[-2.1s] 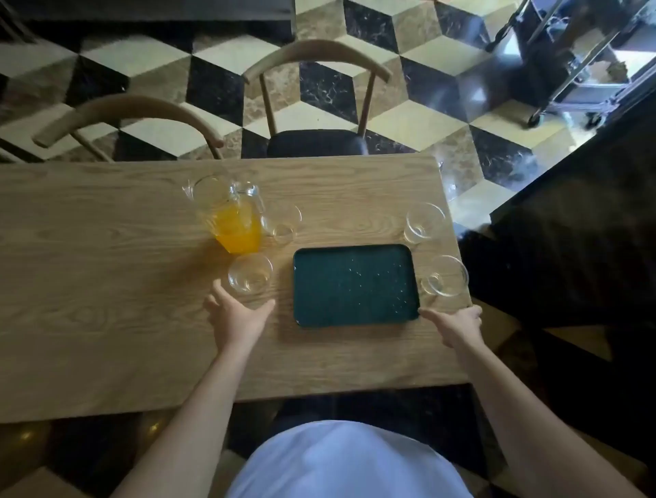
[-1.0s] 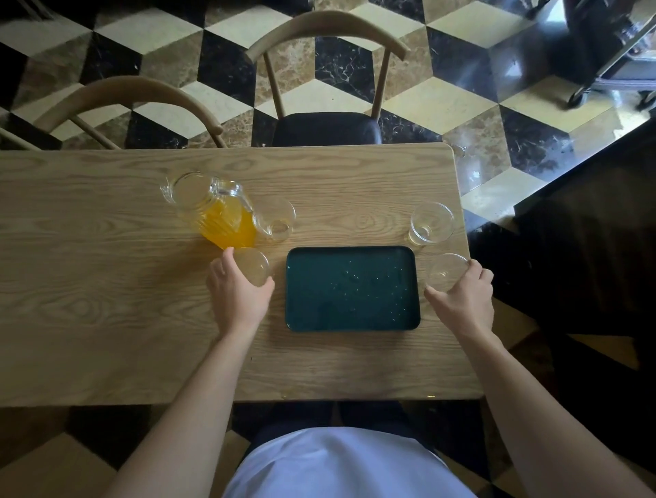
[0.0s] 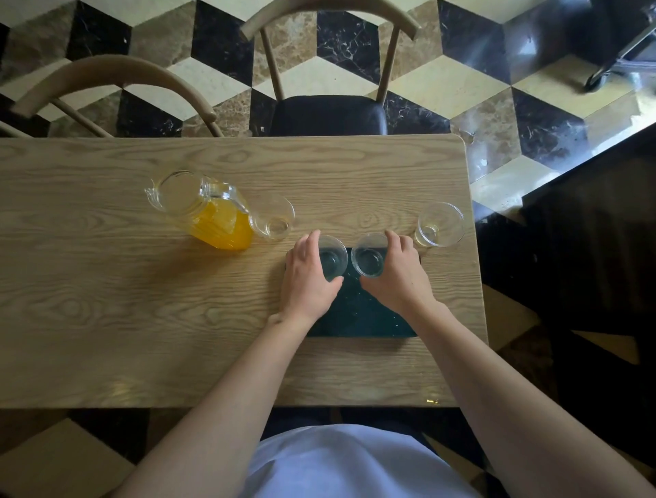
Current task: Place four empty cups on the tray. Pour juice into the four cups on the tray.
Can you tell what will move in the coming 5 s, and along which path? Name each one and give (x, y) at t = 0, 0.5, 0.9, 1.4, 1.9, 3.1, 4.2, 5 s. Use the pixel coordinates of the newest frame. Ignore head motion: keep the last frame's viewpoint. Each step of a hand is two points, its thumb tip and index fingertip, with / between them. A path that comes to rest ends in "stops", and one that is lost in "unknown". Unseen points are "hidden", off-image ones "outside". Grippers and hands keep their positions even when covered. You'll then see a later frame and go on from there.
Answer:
clear plastic cup: (274, 218) (283, 212) (291, 206) (302, 200) (333, 250) (331, 319) stops
clear plastic cup: (438, 226) (435, 225) (432, 222) (434, 225) (415, 256) (378, 320) stops
ribbed glass pitcher: (207, 212) (207, 212) (207, 212) (207, 212) (207, 212) (207, 212) (196, 209) (350, 174)
left hand: (341, 278)/(314, 232) (298, 229)/(294, 198) (281, 229)/(265, 182) (313, 219)/(285, 184) (361, 272)/(310, 210) (357, 342)/(321, 289) (163, 220)/(180, 211) (250, 167)/(308, 152)
right hand: (364, 278)/(389, 230) (409, 234)/(445, 204) (413, 237)/(450, 190) (421, 240)/(450, 199) (396, 277)/(432, 217) (355, 345)/(389, 286) (189, 181)/(193, 180) (368, 124)/(375, 109)

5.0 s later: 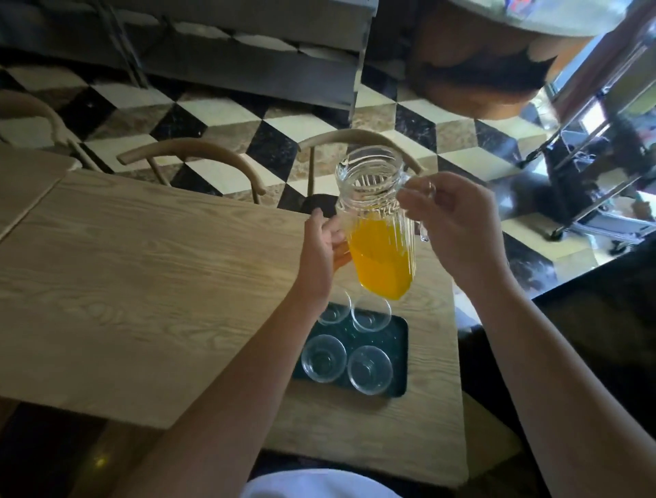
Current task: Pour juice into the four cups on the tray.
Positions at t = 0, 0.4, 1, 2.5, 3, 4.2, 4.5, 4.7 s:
ribbed glass pitcher: (377, 226) (461, 357) (446, 427) (449, 432) (451, 430) (433, 423) (430, 406) (435, 392)
left hand: (319, 210)/(349, 214) (396, 341)/(427, 338) (390, 410)/(421, 408) (393, 420)/(423, 413) (393, 418)/(421, 409) (375, 405)/(400, 400) (378, 387)/(397, 382) (384, 369)/(398, 368)
right hand: (398, 193)/(402, 187) (484, 322)/(487, 328) (443, 383)/(454, 396) (403, 371)/(421, 377) (403, 368)/(419, 373) (401, 358)/(413, 368) (430, 354)/(439, 368) (449, 346)/(452, 356)

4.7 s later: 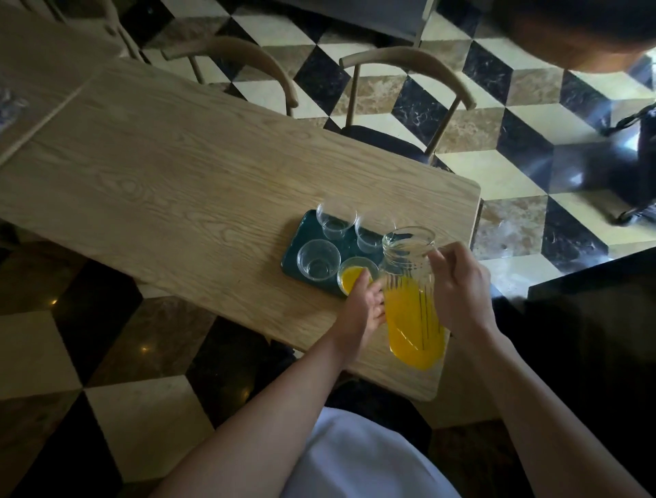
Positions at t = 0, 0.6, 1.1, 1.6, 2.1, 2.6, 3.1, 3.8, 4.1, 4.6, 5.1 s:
ribbed glass pitcher: (412, 300) (423, 268) (425, 269) (431, 273) (430, 275) (430, 272) (436, 273) (440, 271) (429, 265) (408, 242) (391, 234)
left hand: (366, 270)/(385, 279) (370, 240)/(398, 255) (378, 249)/(401, 264) (382, 249)/(408, 268) (380, 256)/(406, 269) (386, 264)/(407, 266) (399, 270)/(417, 268) (403, 266)/(421, 266) (394, 260)/(413, 257) (364, 229)/(386, 238) (354, 229)/(381, 228)
right hand: (432, 249)/(435, 262) (426, 214)/(434, 227) (413, 210)/(423, 223) (410, 212)/(423, 223) (402, 214)/(417, 226) (397, 209)/(413, 222) (401, 209)/(416, 222) (402, 203)/(419, 219) (408, 195)/(423, 210) (414, 185)/(423, 200) (371, 184)/(385, 189)

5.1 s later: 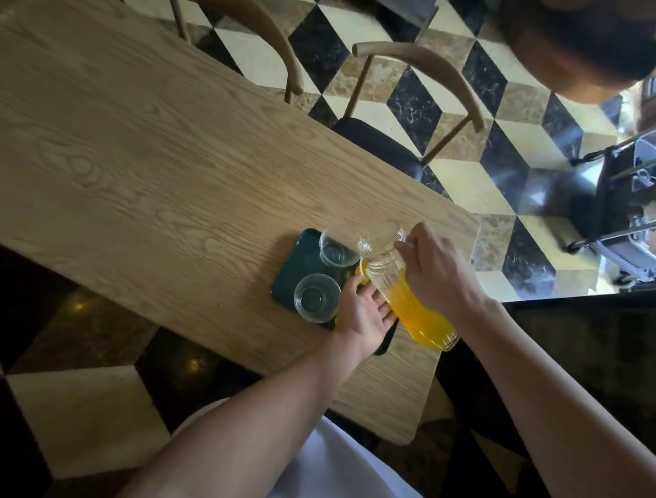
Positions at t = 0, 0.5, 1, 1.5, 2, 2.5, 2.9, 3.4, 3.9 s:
left hand: (364, 273)/(391, 274) (356, 282)/(383, 282) (358, 283)/(382, 282) (361, 284)/(384, 284) (364, 286)/(387, 283) (365, 288)/(387, 285) (361, 284)/(388, 283) (356, 283)/(383, 286) (348, 270)/(377, 279)
right hand: (399, 240)/(412, 247) (380, 235)/(399, 245) (373, 232)/(391, 243) (369, 231)/(388, 241) (368, 230)/(386, 238) (367, 230)/(386, 240) (369, 229)/(386, 238) (370, 233)/(380, 239) (367, 224)/(383, 233)

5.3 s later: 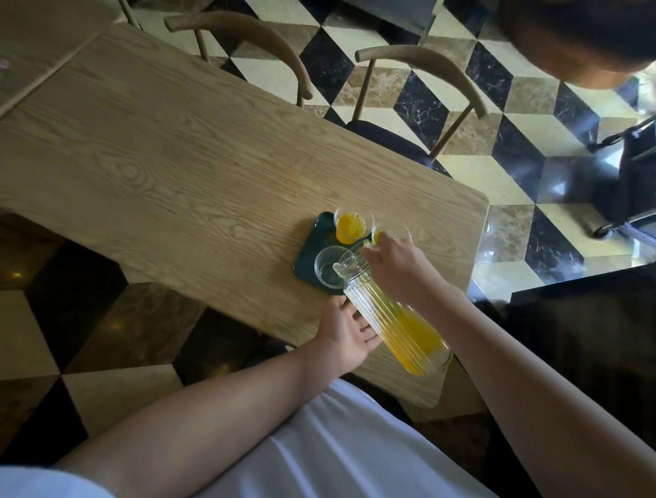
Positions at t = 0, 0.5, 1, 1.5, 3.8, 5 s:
ribbed glass pitcher: (393, 314) (398, 316) (395, 313) (397, 309) (358, 241) (257, 134)
left hand: (349, 293)/(372, 297) (348, 294)/(366, 303) (351, 296)/(366, 302) (355, 298)/(371, 301) (327, 237)/(331, 233) (230, 139)/(241, 130)
right hand: (364, 245)/(379, 258) (367, 242)/(368, 250) (358, 248)/(362, 249) (360, 247)/(360, 245) (301, 157)/(326, 175) (280, 119)/(285, 131)

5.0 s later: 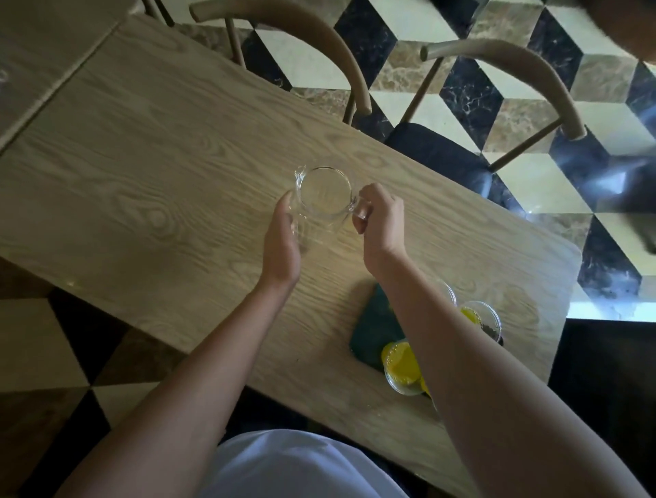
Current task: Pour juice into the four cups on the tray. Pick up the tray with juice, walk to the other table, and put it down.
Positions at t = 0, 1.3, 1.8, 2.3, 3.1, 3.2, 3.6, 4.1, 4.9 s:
dark green tray: (420, 344) (420, 344) (420, 344) (427, 346) (424, 343) (425, 344) (452, 341) (580, 300) hidden
left hand: (287, 209)/(298, 192) (279, 243)/(291, 233) (370, 337)/(367, 316) (371, 323)/(381, 284) (359, 327)/(373, 285) (359, 327)/(374, 285) (374, 323)/(389, 276) (461, 267)/(482, 207) unknown
right hand: (360, 197)/(367, 216) (436, 210)/(407, 225) (511, 381)/(507, 366) (494, 400)/(503, 366) (485, 406)/(501, 359) (488, 406)/(503, 360) (528, 404)/(546, 357) outside unknown

